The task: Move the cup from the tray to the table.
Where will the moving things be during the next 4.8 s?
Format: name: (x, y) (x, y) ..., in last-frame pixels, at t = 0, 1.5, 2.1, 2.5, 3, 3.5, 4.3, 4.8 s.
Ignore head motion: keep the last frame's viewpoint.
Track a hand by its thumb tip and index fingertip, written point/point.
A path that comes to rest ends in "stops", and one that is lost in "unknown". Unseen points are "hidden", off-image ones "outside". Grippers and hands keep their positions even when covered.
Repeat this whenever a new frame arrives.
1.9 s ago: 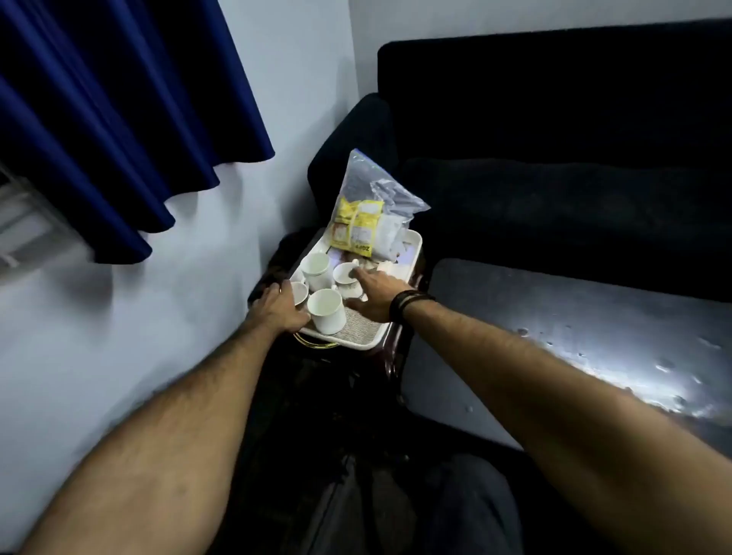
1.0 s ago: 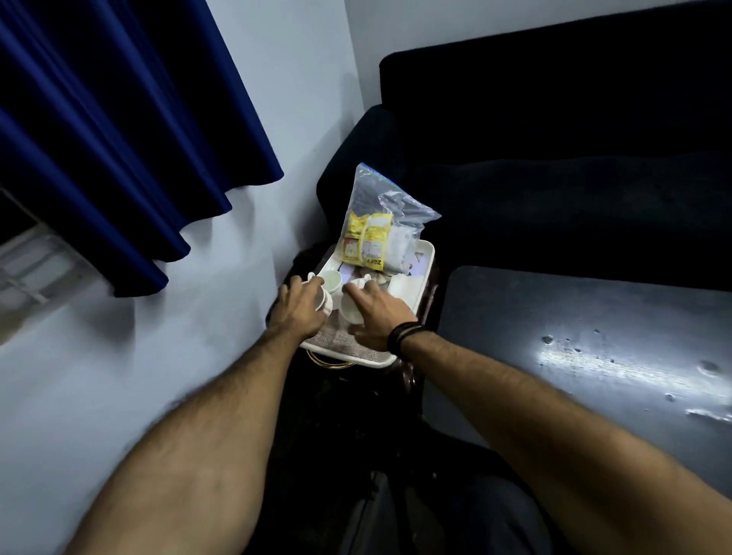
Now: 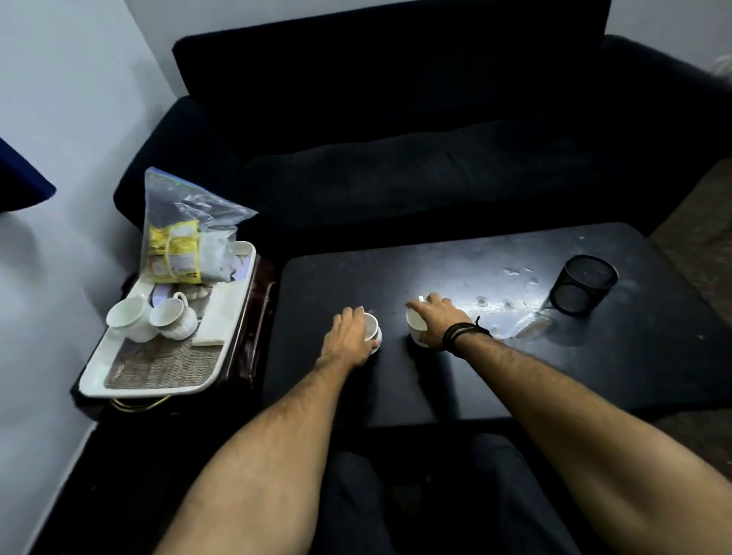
plain white mug: (420, 325) (425, 311) stops
pale white mug: (133, 318) (133, 318) (137, 310) (138, 311) (111, 291) (285, 247) (371, 274) (379, 279)
rounded patterned white cup: (174, 318) (174, 318) (164, 310) (163, 318) (151, 298) (365, 231) (409, 276) (411, 278)
left hand: (378, 338)/(361, 312) (226, 311)/(212, 286) (148, 325)/(141, 293) (150, 325)/(141, 300) (126, 310)/(110, 275) (295, 261)/(276, 221) (378, 284)/(370, 253) (385, 288)/(381, 257)
right hand: (417, 332)/(411, 303) (252, 310)/(258, 283) (158, 331)/(159, 298) (162, 331)/(159, 306) (153, 318)/(145, 283) (356, 238)/(360, 213) (401, 280)/(401, 261) (407, 286)/(403, 263)

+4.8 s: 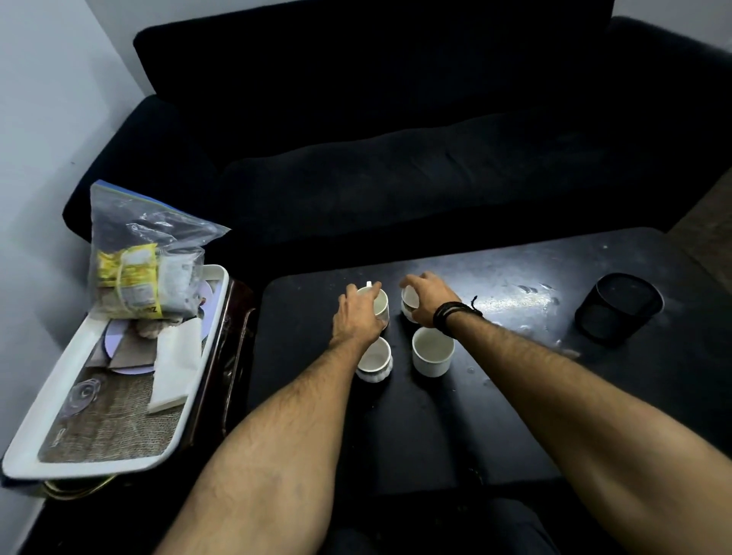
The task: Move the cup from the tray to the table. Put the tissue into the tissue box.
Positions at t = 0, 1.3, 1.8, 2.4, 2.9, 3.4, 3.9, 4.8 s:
folded white tissues: (176, 364) (165, 357) (182, 296) (412, 255) (694, 258) (682, 279) (641, 288) (635, 287)
left hand: (383, 317)/(377, 279) (181, 383)/(173, 388) (218, 321)/(208, 315) (423, 274)/(415, 277) (544, 297)/(539, 303) (553, 296)/(546, 303) (535, 305)/(533, 316) (392, 302)/(361, 278)
right hand: (408, 313)/(403, 285) (262, 347)/(253, 311) (217, 312)/(242, 324) (424, 271)/(434, 269) (720, 253)/(703, 238) (708, 270)/(685, 253) (642, 285)/(636, 269) (420, 288)/(424, 235)

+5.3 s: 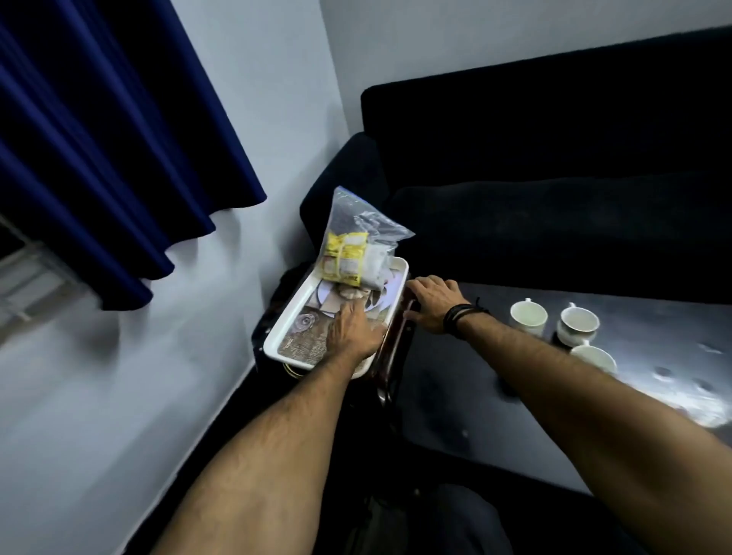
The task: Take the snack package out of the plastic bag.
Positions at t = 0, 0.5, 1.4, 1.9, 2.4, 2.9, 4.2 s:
clear zip plastic bag: (360, 238) (360, 238) (362, 220) (463, 222) (446, 310) (455, 323) (456, 340)
yellow snack packet: (344, 257) (344, 257) (356, 246) (446, 257) (437, 329) (447, 338) (454, 358)
left hand: (387, 323)/(362, 298) (389, 308)/(363, 297) (397, 308)/(370, 303) (410, 263)/(392, 274) (448, 261)/(431, 291) (466, 303)/(444, 310) (461, 321)/(466, 331)
right hand: (404, 314)/(408, 286) (386, 284)/(402, 268) (389, 242)/(380, 230) (481, 263)/(468, 241) (462, 366)/(462, 339) (494, 352)/(483, 333) (473, 326)/(486, 331)

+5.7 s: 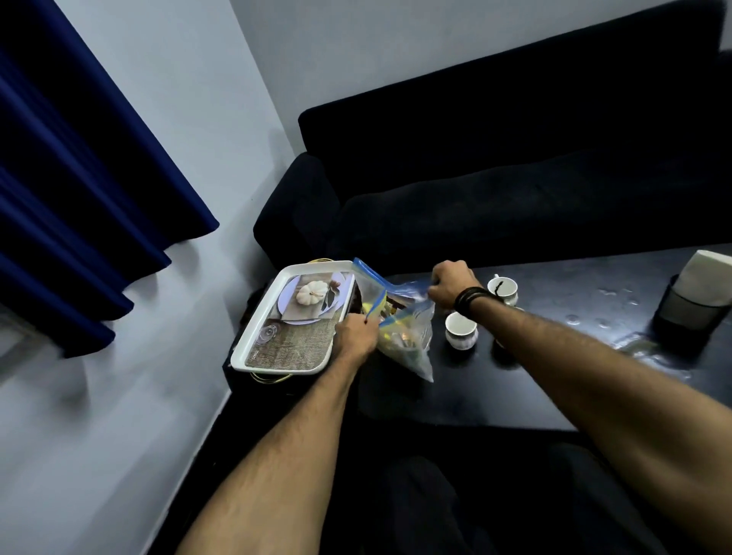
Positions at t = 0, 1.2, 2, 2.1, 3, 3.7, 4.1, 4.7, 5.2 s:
clear zip plastic bag: (399, 324) (396, 326) (417, 319) (416, 322) (409, 332) (424, 269) (386, 290) (359, 270) (329, 268)
yellow snack packet: (391, 332) (388, 325) (403, 326) (404, 326) (387, 326) (386, 271) (423, 255) (471, 233) (394, 307)
silver and green snack packet: hidden hidden hidden hidden hidden (408, 315) (444, 288) (469, 268) (403, 339)
left hand: (375, 313)/(369, 333) (360, 313)/(351, 324) (391, 312)/(381, 329) (396, 324)/(385, 338) (389, 352)/(390, 362) (374, 314)/(373, 305) (332, 330)/(337, 319) (312, 285)/(319, 287) (301, 280)/(314, 290)
right hand: (433, 291)/(433, 289) (414, 291)/(425, 278) (406, 311)/(408, 308) (407, 331)/(413, 319) (398, 330)/(392, 316) (393, 266)/(390, 267) (440, 260)/(442, 257) (479, 236)/(485, 246) (401, 306)/(407, 308)

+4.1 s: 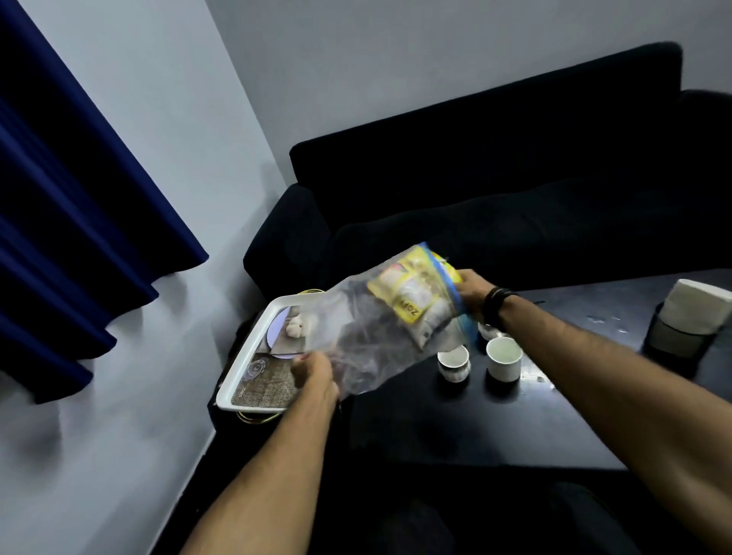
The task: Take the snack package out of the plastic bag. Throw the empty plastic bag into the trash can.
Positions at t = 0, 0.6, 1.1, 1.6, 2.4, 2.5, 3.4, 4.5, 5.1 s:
clear zip plastic bag: (377, 323) (349, 304) (319, 301) (324, 321) (326, 324) (324, 324) (396, 274) (685, 306) outside
yellow snack packet: (413, 288) (460, 265) (386, 341) (385, 369) stops
silver and green snack packet: (435, 324) (459, 302) (397, 378) (399, 410) (434, 395) (434, 394) (420, 399) stops
left hand: (322, 365)/(327, 354) (302, 320)/(309, 322) (290, 316)/(304, 324) (308, 330)/(321, 339) (308, 331)/(317, 338) (306, 330)/(316, 338) (405, 313)/(411, 312) (685, 337)/(698, 319) outside
right hand: (430, 293)/(432, 290) (467, 269)/(474, 277) (392, 339)/(399, 341) (405, 370)/(407, 340) (380, 411)/(377, 374) (377, 409)/(377, 371) (426, 295)/(430, 273) (657, 337)/(668, 306) outside

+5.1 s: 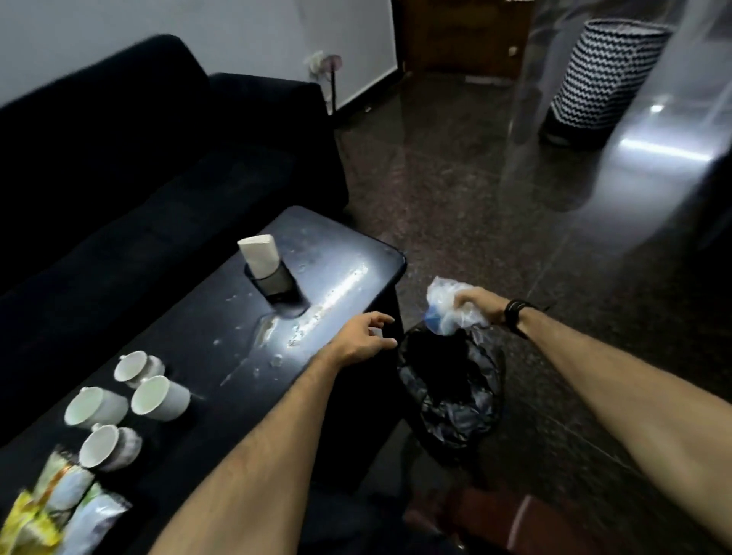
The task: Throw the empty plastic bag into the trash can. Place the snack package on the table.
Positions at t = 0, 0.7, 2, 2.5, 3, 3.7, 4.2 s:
clear zip plastic bag: (451, 307) (431, 362) hidden hidden hidden hidden hidden
yellow snack packet: (27, 526) (27, 526) (27, 526) (27, 526) (28, 532) (42, 526) (40, 524)
silver and green snack packet: (91, 521) (91, 521) (91, 521) (91, 521) (91, 521) (84, 543) (85, 544)
left hand: (393, 348)/(390, 327) (405, 369)/(401, 349) (367, 341)/(365, 321) (154, 416)/(137, 388) outside (53, 539)/outside outside
right hand: (455, 304)/(451, 302) (441, 371)/(454, 352) (398, 302)/(395, 287) (173, 355)/(157, 314) (49, 510)/(45, 478) outside/(35, 503) outside/(59, 489)

